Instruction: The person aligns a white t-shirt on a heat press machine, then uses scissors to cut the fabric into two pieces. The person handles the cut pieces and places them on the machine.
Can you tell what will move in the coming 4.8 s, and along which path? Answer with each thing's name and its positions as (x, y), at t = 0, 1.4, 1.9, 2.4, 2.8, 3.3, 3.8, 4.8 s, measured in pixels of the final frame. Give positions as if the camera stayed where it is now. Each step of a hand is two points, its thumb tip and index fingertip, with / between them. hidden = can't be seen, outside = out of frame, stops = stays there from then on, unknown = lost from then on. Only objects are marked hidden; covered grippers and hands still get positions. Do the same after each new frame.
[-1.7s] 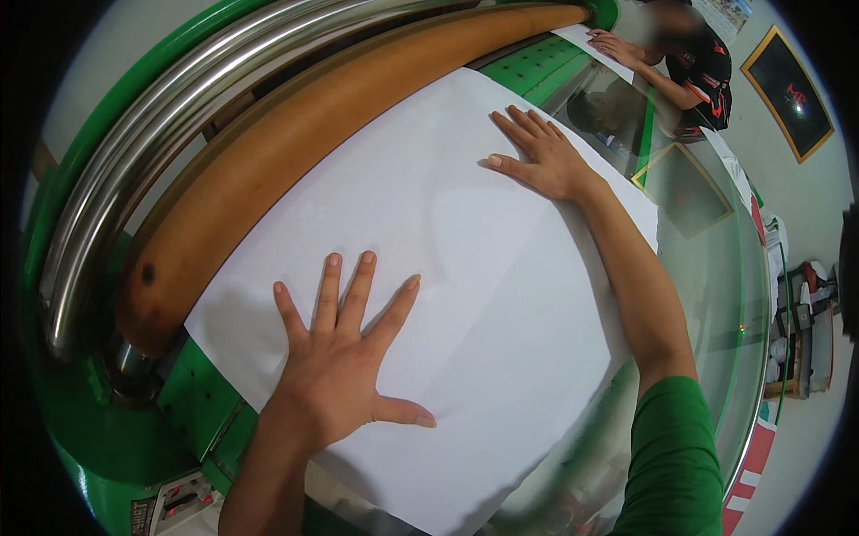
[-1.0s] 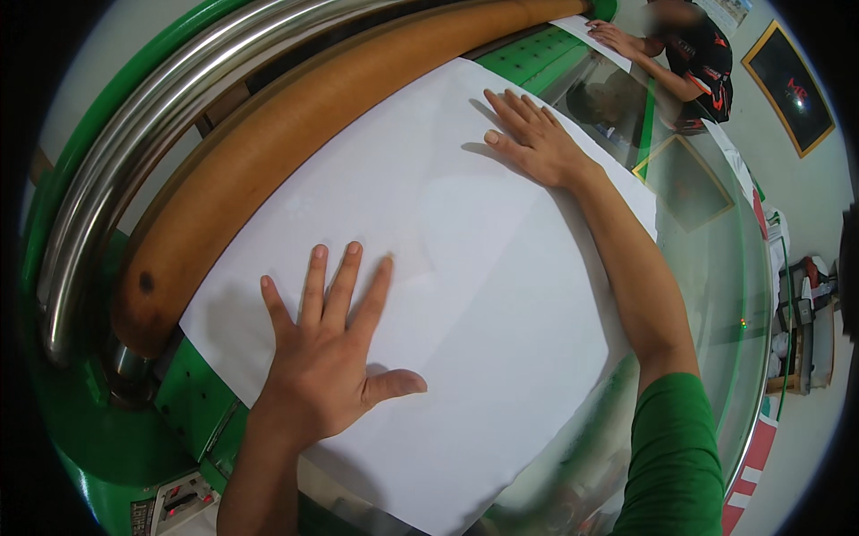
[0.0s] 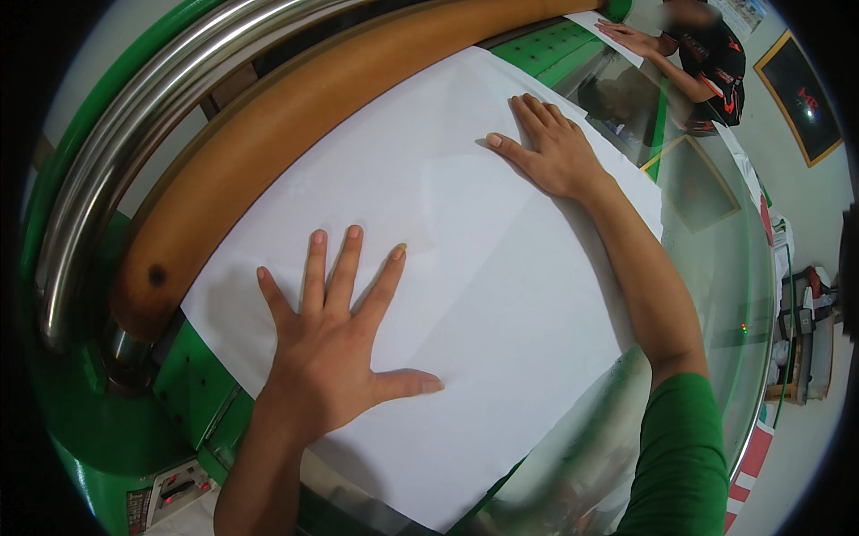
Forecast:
flat white fabric panel: (436, 268) (472, 328) (418, 336) (411, 336) (443, 292) (412, 294) (420, 282) (423, 266)
left hand: (428, 389)/(386, 256) (419, 312)/(387, 227) (439, 303)/(400, 215) (432, 307)/(388, 216) (419, 314)/(372, 222) (405, 324)/(362, 226) (394, 330)/(355, 228) (399, 223)/(331, 176)
right hand: (489, 140)/(523, 100) (511, 106)/(514, 75) unknown

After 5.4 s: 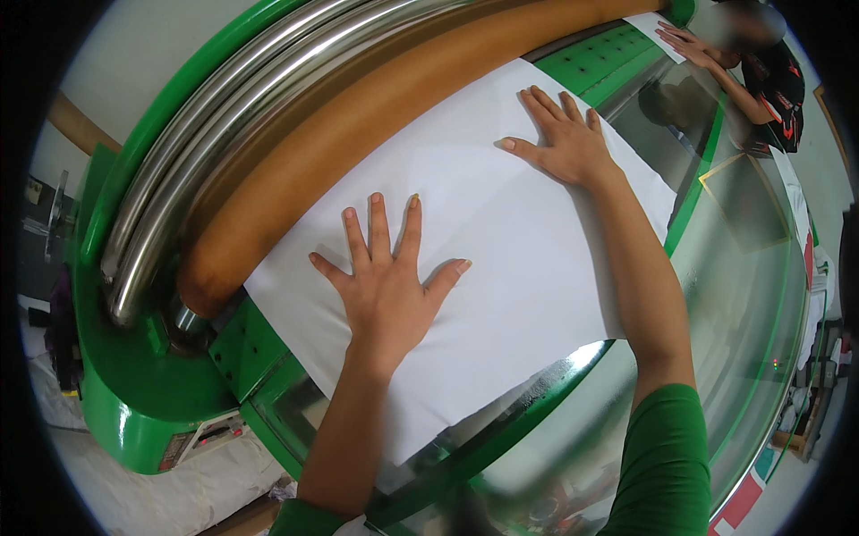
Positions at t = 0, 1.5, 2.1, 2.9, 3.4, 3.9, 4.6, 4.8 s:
flat white fabric panel: (463, 241) (461, 244) (464, 248) (462, 236) (454, 230) (454, 228) (463, 235) (448, 228)
right hand: (503, 149)/(528, 95) (510, 145)/(534, 96) (507, 141)/(533, 93) (503, 136)/(530, 91) (498, 134)/(529, 89) (494, 132)/(526, 82) (489, 127)/(522, 77) (486, 133)/(510, 86)

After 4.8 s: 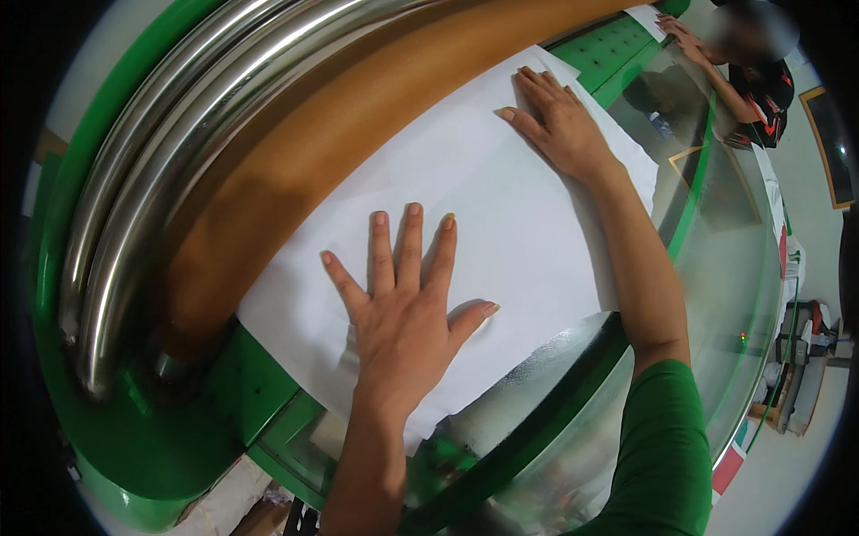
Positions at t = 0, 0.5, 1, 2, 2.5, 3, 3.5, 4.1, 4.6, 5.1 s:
flat white fabric panel: (463, 228) (461, 219) (451, 228) (440, 227) (423, 235) (432, 218) (409, 228) (445, 215) (433, 201) (444, 204)
left hand: (484, 306)/(445, 226) (485, 307)/(443, 225) (484, 301)/(443, 223) (493, 307)/(440, 222) (493, 322)/(438, 218) stops

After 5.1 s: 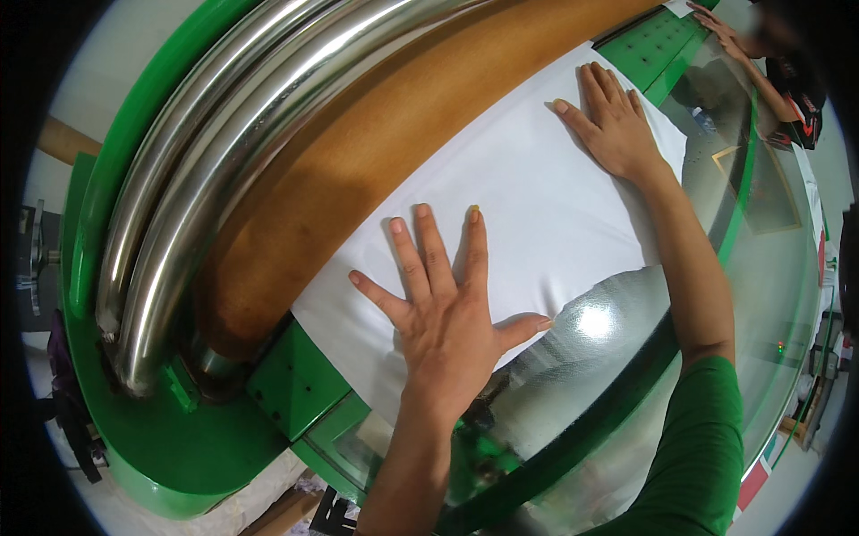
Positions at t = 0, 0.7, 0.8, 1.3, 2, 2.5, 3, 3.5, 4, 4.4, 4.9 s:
flat white fabric panel: (499, 214) (470, 240) (477, 244) (561, 230) (582, 267) stops
red number 11 transfer sheet: (752, 485) (752, 485) (752, 485) (752, 485) (752, 485) (717, 519) outside hidden (697, 527) (685, 414) (691, 395)
left hand: (536, 321)/(469, 220) (551, 341)/(521, 247) (548, 349)/(522, 256) (535, 337)/(520, 241) outside/(592, 521) outside outside outside (687, 502)/(695, 475) (583, 362)/(575, 306) (653, 388)/(662, 337)
right hand: (558, 108)/(589, 67) (552, 141)/(590, 81) (558, 173)/(603, 113) (602, 197)/(647, 158) outside (668, 535)/(667, 529) outside unknown

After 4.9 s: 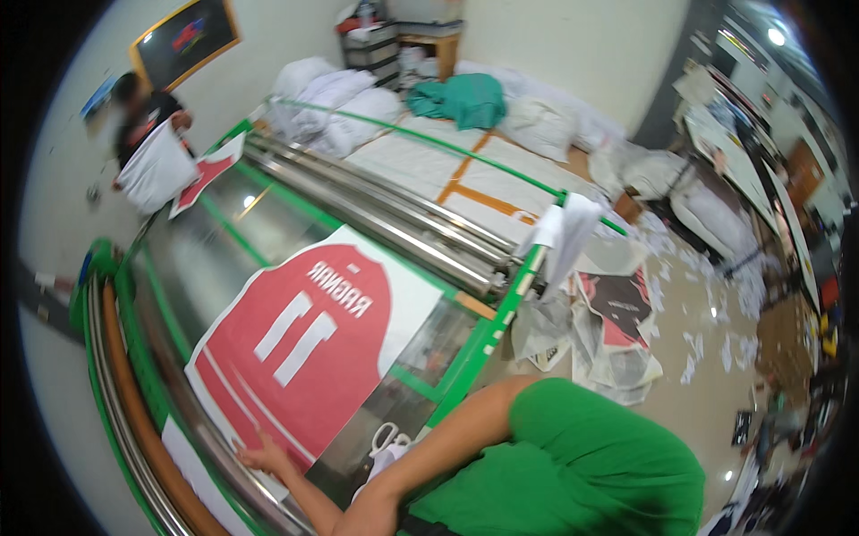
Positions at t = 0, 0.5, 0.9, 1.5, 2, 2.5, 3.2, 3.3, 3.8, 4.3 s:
bunched white fabric: (383, 469) (417, 411) (502, 425) (444, 429) (364, 418) (367, 426) (363, 400) (374, 397) (291, 399) (256, 401)
left hand: (256, 427)/(227, 440) (258, 515)/(222, 454) outside/(303, 490) outside (277, 517)/(277, 505) (328, 518)/(332, 525) (315, 474)/(304, 459) (324, 491)/(315, 471) (152, 522)/(155, 510) unknown
right hand: outside/(307, 531) (527, 336)/(520, 312) (612, 350)/(601, 346) (544, 294)/(526, 288) (452, 312)/(445, 272) (456, 305)/(453, 297) (433, 221)/(432, 215) (419, 212)/(416, 206) (370, 194)/(343, 171) (439, 118)/(421, 113)

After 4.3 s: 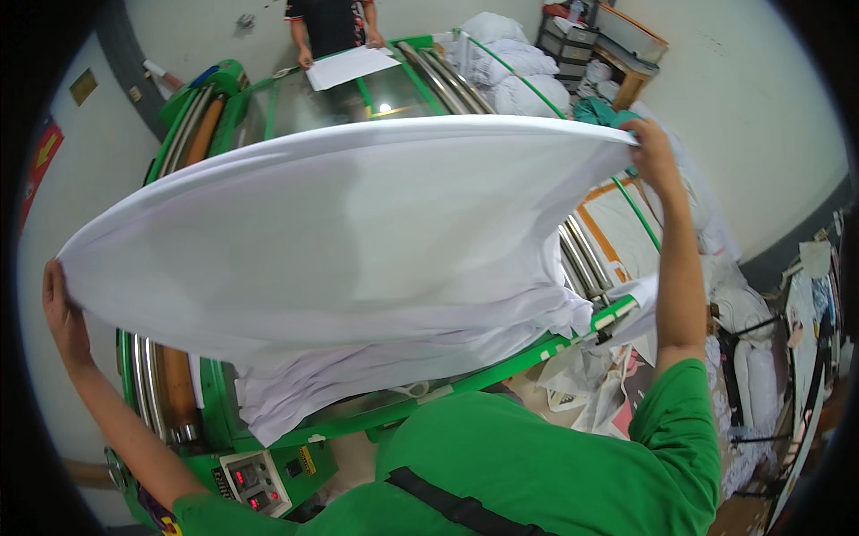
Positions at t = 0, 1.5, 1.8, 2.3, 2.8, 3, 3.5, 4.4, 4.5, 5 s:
bunched white fabric: (362, 261) (399, 334) (397, 337) (402, 354) (379, 338) (371, 301) (405, 367) (407, 369) (413, 383) (419, 386)
left hand: (58, 277)/(62, 259) (282, 372)/(265, 326) (286, 391)/(268, 357) (297, 420)/(280, 400) (228, 381)/(214, 363) (213, 392)/(195, 380) (296, 433)/(270, 404) (222, 414)/(213, 405) (254, 441)/(245, 430) (301, 411)/(285, 398)
right hand: (634, 142)/(623, 127) (523, 315)/(507, 261) (526, 314)/(523, 295) (544, 322)/(534, 308) (557, 262)/(554, 250) (579, 238)/(579, 224) (555, 320)/(556, 301) (562, 281)/(561, 275) (564, 324)/(559, 321) (518, 308)/(519, 297)

